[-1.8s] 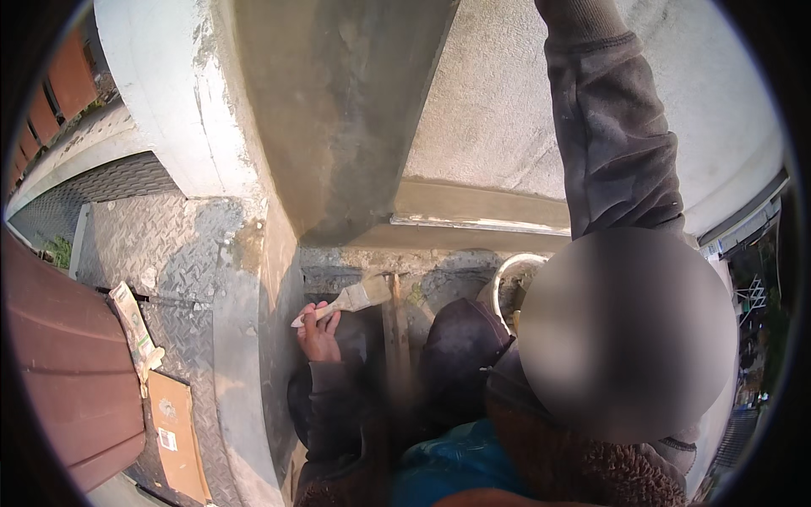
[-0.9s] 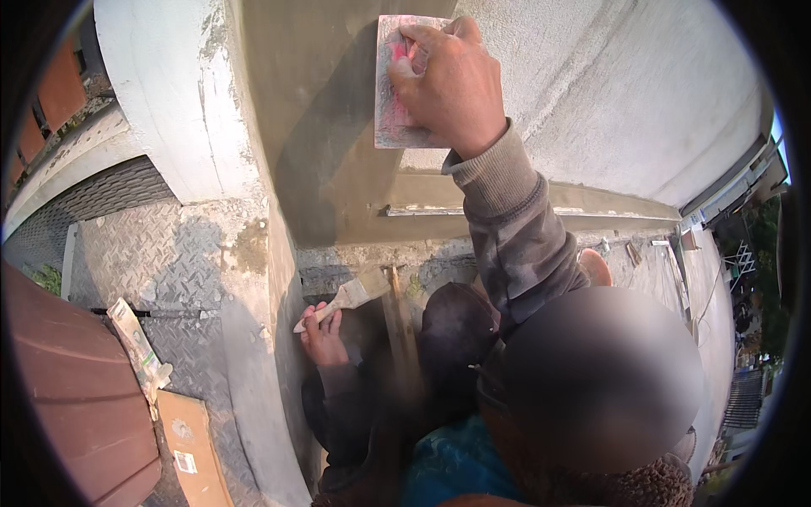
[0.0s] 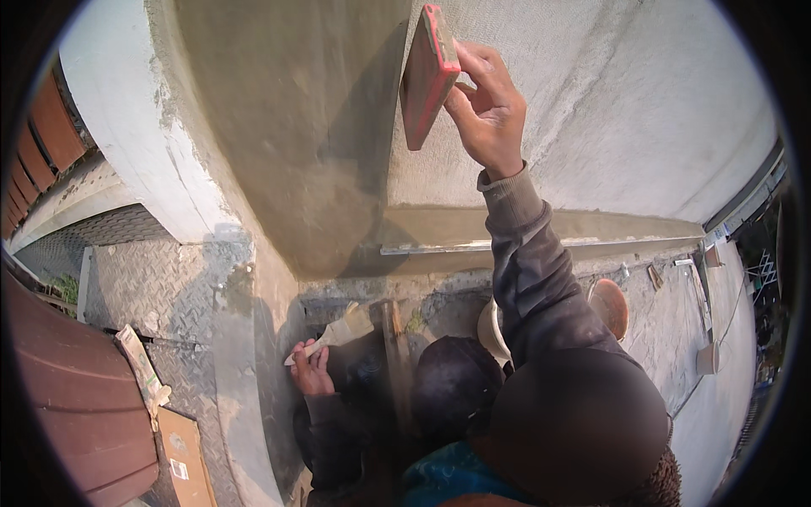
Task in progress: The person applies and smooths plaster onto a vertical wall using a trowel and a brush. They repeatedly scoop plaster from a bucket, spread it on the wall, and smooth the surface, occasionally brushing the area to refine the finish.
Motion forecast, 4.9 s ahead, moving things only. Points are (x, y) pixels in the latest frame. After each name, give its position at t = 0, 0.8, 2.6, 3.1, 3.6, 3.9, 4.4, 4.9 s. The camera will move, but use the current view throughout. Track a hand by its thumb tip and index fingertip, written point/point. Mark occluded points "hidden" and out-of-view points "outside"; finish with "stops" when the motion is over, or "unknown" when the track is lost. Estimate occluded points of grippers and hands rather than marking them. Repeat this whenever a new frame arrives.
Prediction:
red plastering float: (428, 76) (417, 164) (361, 165) (362, 195) (339, 148) (448, 126) (402, 63) (403, 109)
wide paintbrush: (335, 333) (336, 332) (338, 334) (339, 334) (334, 337) (332, 343) (341, 357) (343, 353)
left hand: (294, 350)/(299, 343) (294, 349)/(299, 343) (293, 349)/(298, 343) (297, 348)/(302, 342) (297, 349)/(301, 344) (292, 358)/(297, 350) (300, 369)/(305, 362) (300, 364)/(304, 359)
right hand: (443, 87)/(447, 41) (433, 148)/(437, 112) (367, 156)/(355, 149) (368, 191)/(354, 186) (353, 168)/(336, 154) (443, 138)/(460, 104) (432, 36)/(437, 8) (410, 87)/(413, 61)

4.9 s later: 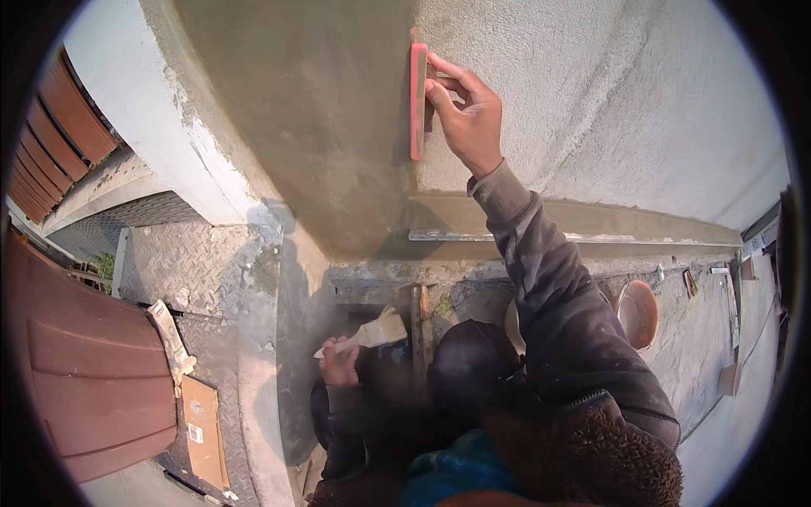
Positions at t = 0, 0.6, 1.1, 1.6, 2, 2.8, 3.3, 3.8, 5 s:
red plastering float: (418, 99) (347, 110) (401, 33) (471, 163) (498, 230) (578, 327) (569, 360) (632, 324) (579, 320)
wide paintbrush: (367, 335) (365, 333) (365, 333) (369, 329) (355, 331) (329, 344) (336, 340) stops
wooden-handled metal trowel: hidden hidden (547, 323) (547, 323) (547, 323) (547, 323) (553, 312) (585, 299) (559, 295)
left hand: (324, 343)/(329, 338) (325, 341)/(331, 335) (320, 345)/(327, 338) (323, 342)/(330, 335) (307, 346)/(313, 338) (301, 348)/(303, 341) stops
right hand: (425, 75)/(426, 49) (373, 138)/(350, 127) outside outside (505, 235)/(495, 211) (582, 314)/(564, 311) (571, 336)/(549, 336) (623, 308)/(615, 297) (564, 331)/(562, 328)

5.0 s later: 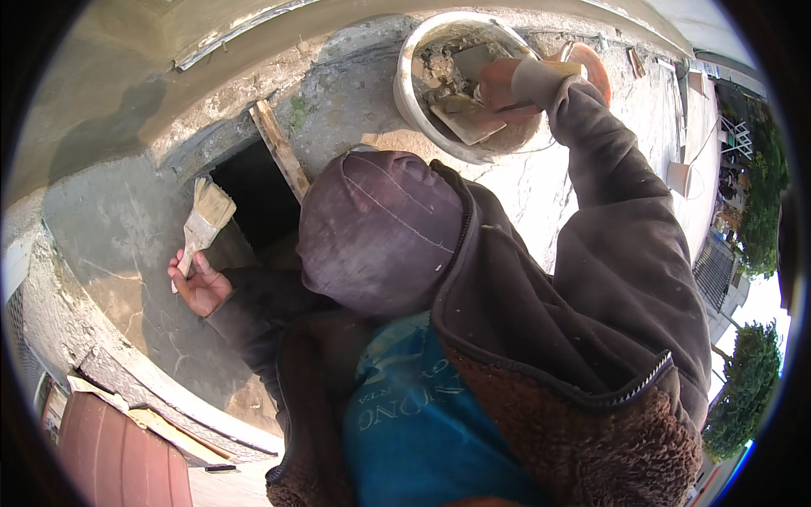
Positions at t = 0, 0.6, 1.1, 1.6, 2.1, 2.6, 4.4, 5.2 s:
red plastering float: (509, 89) (531, 33) hidden hidden hidden hidden hidden hidden
wide paintbrush: (201, 228) (213, 222) (220, 209) (222, 207) (221, 209) (218, 206) (212, 187) (204, 197)
left hand: (169, 278)/(171, 262) (178, 269)/(180, 251) (186, 257)/(190, 241) (184, 254)/(190, 239) (184, 258)/(189, 241) (181, 255)/(187, 240) (180, 241)/(182, 223) (175, 249)/(178, 233)
right hand: (490, 104)/(486, 99) (576, 22)/outside unknown

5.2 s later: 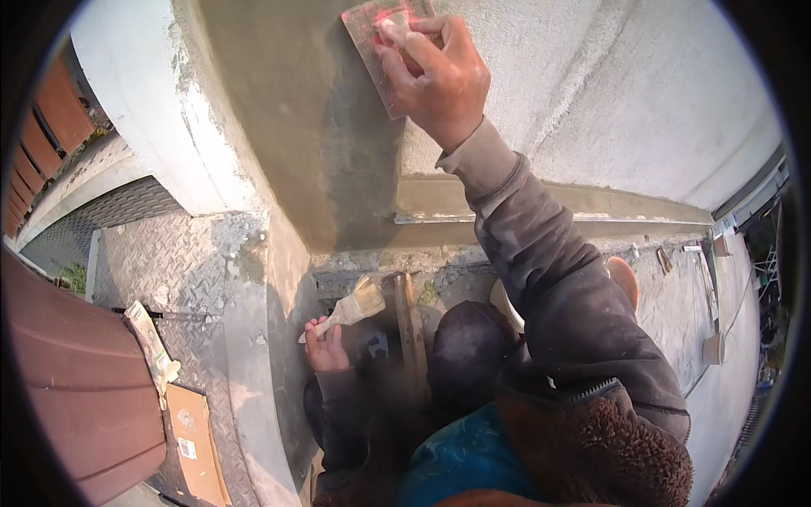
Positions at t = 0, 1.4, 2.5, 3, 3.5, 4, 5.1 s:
red plastering float: (383, 51) (416, 68) (372, 49) (406, 22) outside (385, 138) (426, 54)
wide paintbrush: (346, 309) (351, 318) (362, 298) (358, 299) (356, 296) (356, 297) (348, 298)
left hand: (302, 328)/(309, 320) (316, 336)/(321, 330) (319, 318)/(325, 310) (316, 317)/(323, 310) (314, 315)/(322, 308) (313, 317)/(320, 310) (307, 320)/(314, 312)
right hand: (386, 51)/(388, 34) (424, 60)/(426, 34) (375, 30)/(377, 8) outside outside (370, 111)/(381, 100) (440, 53)/(436, 21)

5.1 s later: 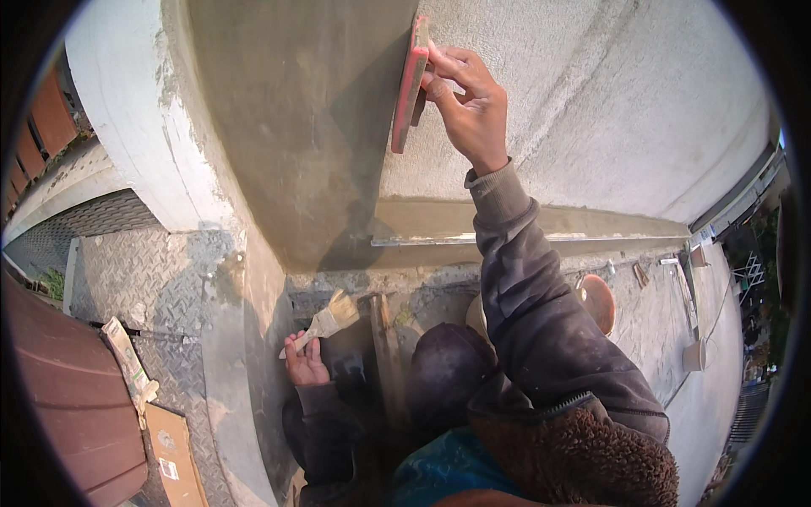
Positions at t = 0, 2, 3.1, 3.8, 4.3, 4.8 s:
red plastering float: (411, 82) hidden hidden (435, 85) (409, 49) (398, 101)
wide paintbrush: (323, 323) (331, 327) (321, 329) (339, 329) (337, 341) (331, 340)
left hand: (283, 344)/(289, 336) (293, 349)/(293, 341) (283, 353)/(287, 344) (298, 347)/(305, 339) (301, 360)/(305, 355) (296, 360)/(300, 352)

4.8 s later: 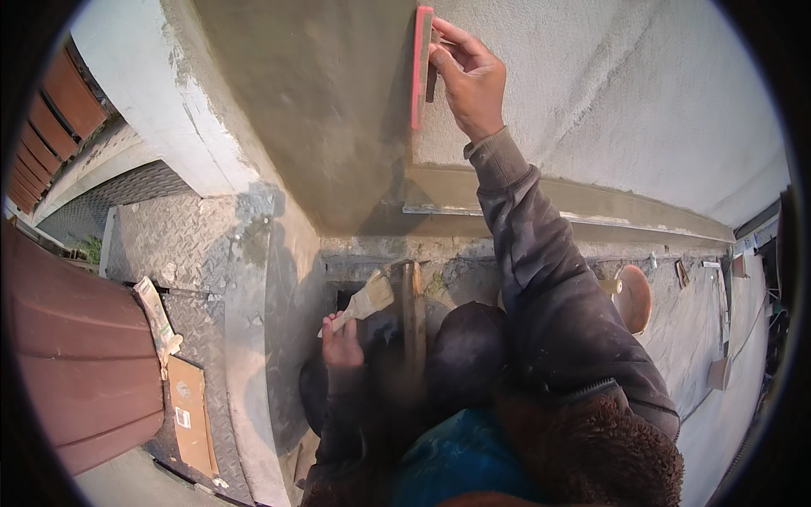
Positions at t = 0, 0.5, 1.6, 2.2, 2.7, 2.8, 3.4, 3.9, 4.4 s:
red plastering float: (422, 66) (413, 139) (385, 224) (381, 200) (369, 216) (366, 211) (392, 156) (386, 247) (375, 195)
wide paintbrush: (360, 304) (353, 306) (288, 268) (271, 284) (271, 280) (270, 278) (268, 274) (268, 251) (288, 245)
left hand: (323, 322)/(328, 315) (318, 323)/(323, 319) (225, 248)/(230, 242) (208, 262)/(210, 232) (207, 252)/(210, 227) (209, 253)/(203, 230) (208, 249)/(203, 226) (206, 237)/(216, 225) (216, 237)/(230, 226)
right hand: (428, 48)/(432, 21) (418, 128)/(418, 107) (377, 236)/(405, 217) (370, 210)/(395, 195) (360, 224)/(381, 211) (358, 218)/(380, 206) (381, 175)/(395, 160) (393, 246)/(408, 225) (370, 201)/(400, 170)

